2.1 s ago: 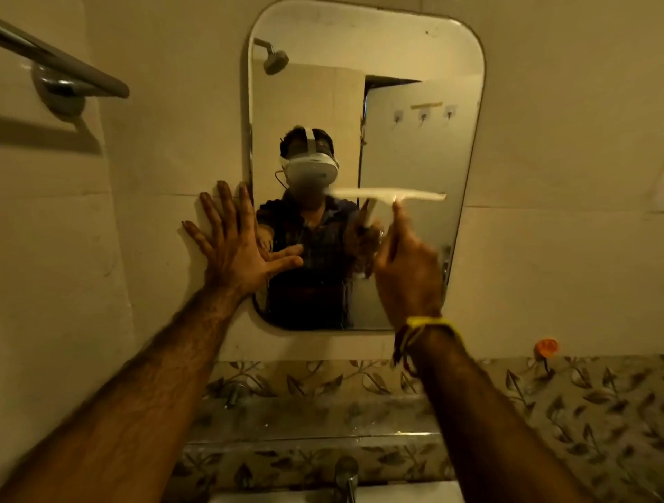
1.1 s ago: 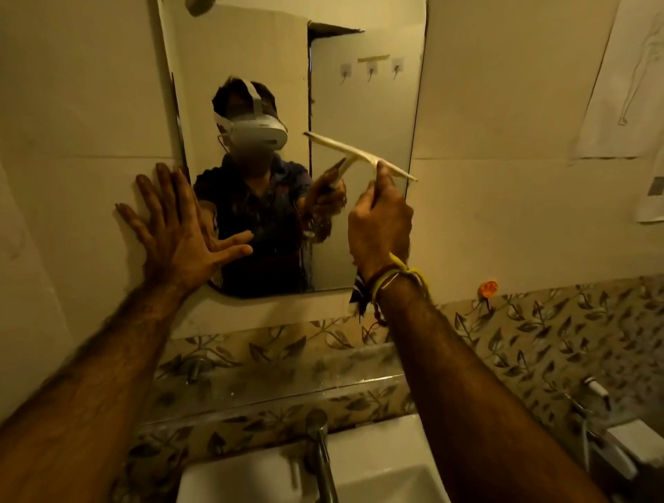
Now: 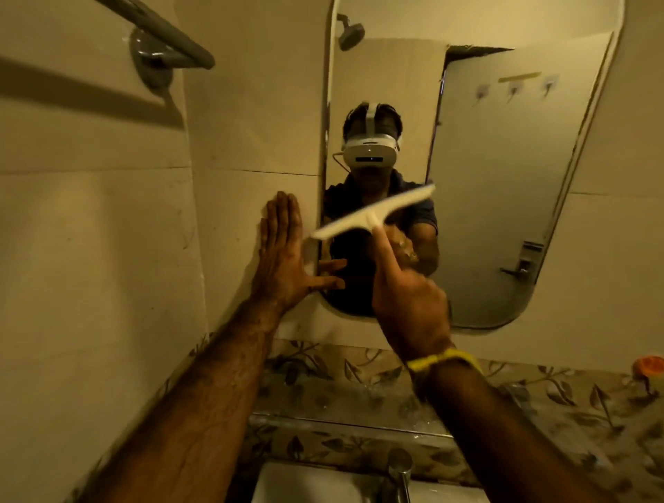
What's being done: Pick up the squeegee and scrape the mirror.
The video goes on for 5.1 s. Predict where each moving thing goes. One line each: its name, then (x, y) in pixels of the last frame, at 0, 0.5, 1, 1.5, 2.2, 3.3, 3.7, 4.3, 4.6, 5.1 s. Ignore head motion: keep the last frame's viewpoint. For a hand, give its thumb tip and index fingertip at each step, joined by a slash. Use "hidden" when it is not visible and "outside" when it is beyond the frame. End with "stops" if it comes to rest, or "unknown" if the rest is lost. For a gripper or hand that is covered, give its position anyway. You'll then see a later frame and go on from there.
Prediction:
white squeegee with blue blade: (375, 219) (406, 268) (445, 273) (510, 274) (496, 288) (427, 266) (374, 236) (372, 295) (377, 280) (438, 307)
left hand: (350, 279)/(291, 200) (354, 287)/(294, 202) (372, 288)/(306, 216) (376, 284)/(308, 216) (370, 292)/(308, 215) (321, 253)/(307, 215) (300, 254)/(293, 212) (307, 255)/(297, 214) (318, 253)/(296, 219) (335, 269)/(303, 239)
right hand: (382, 268)/(383, 223) (415, 317)/(417, 273) (447, 310)/(460, 273) (511, 304)/(526, 271) (499, 311)/(510, 285) (422, 287)/(443, 256) (376, 277)/(378, 240) (384, 341)/(377, 302) (392, 322)/(383, 285) (450, 342)/(443, 309)

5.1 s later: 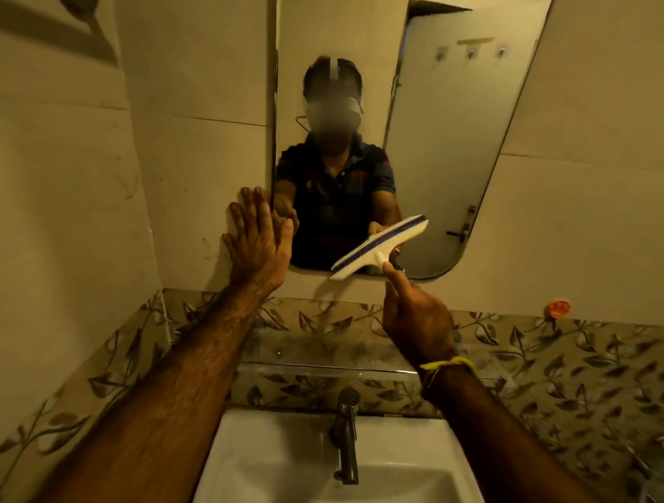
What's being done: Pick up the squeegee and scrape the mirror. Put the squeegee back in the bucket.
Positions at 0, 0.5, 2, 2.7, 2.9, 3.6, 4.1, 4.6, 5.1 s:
white squeegee with blue blade: (381, 256) (442, 283) (421, 201) outside outside (432, 55) (426, 87) (425, 273) (563, 415)
left hand: (288, 223)/(255, 193) (296, 223)/(257, 196) (311, 180)/(270, 142) (299, 139)/(259, 98) (288, 141)/(259, 99) (297, 150)/(263, 114) (297, 169)/(262, 132) (338, 279)/(312, 237) (488, 463)/(477, 422)
right hand: (390, 287)/(385, 258) (445, 306)/(446, 284) (413, 229)/(422, 205) outside outside (428, 77)/(433, 61) (421, 105)/(426, 86) (429, 286)/(426, 273) (572, 445)/(575, 425)

